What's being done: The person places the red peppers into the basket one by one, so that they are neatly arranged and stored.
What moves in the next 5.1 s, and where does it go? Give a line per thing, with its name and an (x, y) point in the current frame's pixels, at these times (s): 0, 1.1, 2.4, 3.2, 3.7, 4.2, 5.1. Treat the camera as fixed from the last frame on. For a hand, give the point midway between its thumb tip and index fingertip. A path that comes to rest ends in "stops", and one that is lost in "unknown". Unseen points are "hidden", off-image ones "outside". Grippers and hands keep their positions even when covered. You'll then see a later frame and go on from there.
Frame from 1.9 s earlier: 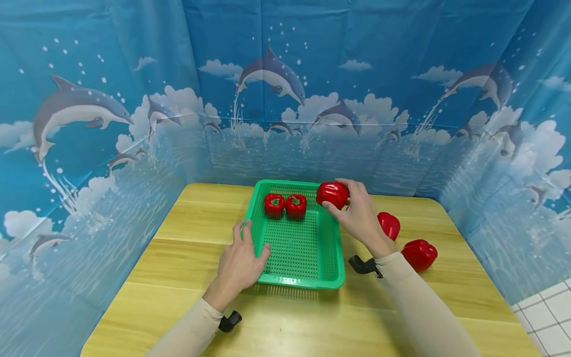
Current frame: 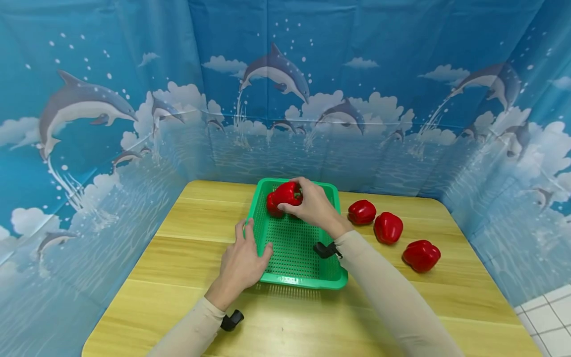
red bell pepper: (286, 196) (277, 217) (274, 222) stops
right hand: (293, 193) (285, 217) (291, 217) (320, 216) (351, 219) (381, 225) (412, 247)

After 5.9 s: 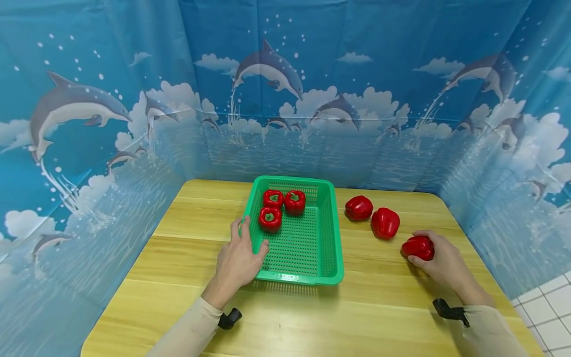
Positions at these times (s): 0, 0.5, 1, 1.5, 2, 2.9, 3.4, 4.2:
red bell pepper: (418, 249) (421, 250) (419, 247) (417, 245) (412, 241) (390, 238) (376, 237) (361, 227)
right hand: (421, 246) (426, 245) (421, 244) (420, 241) (411, 235) (389, 233) (376, 232) (363, 224)

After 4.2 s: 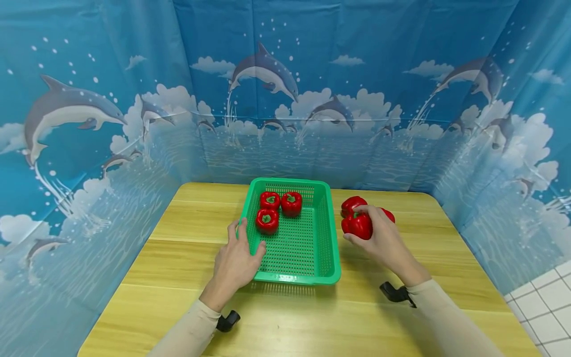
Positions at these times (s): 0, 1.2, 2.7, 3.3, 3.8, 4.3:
red bell pepper: (358, 226) (327, 209) (295, 205) (289, 209) (288, 211) (289, 217)
right hand: (359, 223) (331, 209) (301, 207) (296, 211) (294, 214) (296, 218)

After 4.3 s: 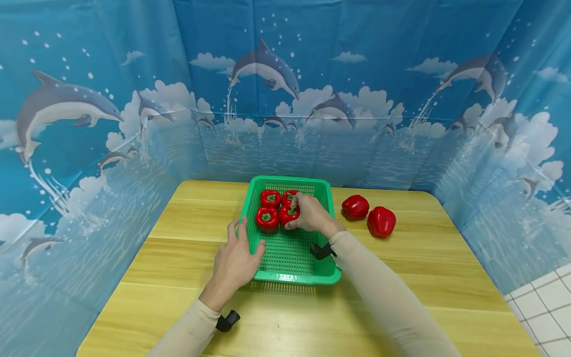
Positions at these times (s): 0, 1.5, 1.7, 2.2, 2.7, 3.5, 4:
right hand: (296, 218) (305, 215) (309, 213) (319, 210) (329, 212) (350, 216) (369, 212)

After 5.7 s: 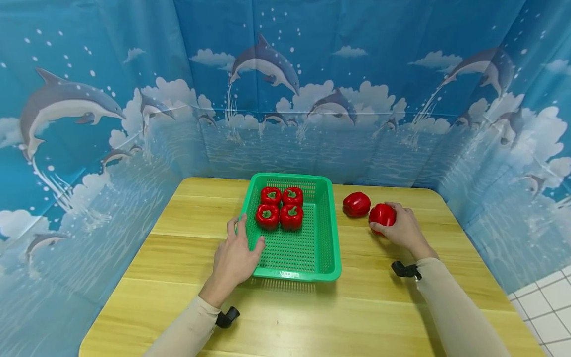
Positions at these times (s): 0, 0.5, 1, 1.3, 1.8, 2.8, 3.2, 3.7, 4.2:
red bell pepper: (382, 217) (382, 217) (383, 217) (385, 216) (383, 211) (367, 207) (354, 206) (333, 206) (312, 211)
right hand: (388, 213) (389, 213) (391, 213) (393, 212) (392, 208) (374, 204) (362, 200) (335, 200) (319, 205)

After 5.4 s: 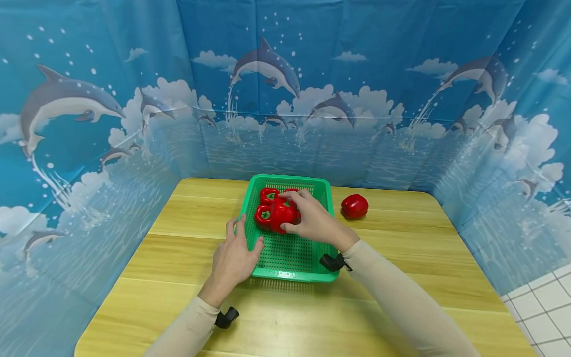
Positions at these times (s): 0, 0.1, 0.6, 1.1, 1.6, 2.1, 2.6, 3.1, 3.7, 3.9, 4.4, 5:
red bell pepper: (284, 215) (282, 215) (273, 220) (265, 226) (261, 233) stops
right hand: (289, 211) (287, 212) (279, 218) (271, 228) (272, 234) (273, 234) (281, 230) (294, 219) (314, 207) (322, 204) (340, 200) (353, 200)

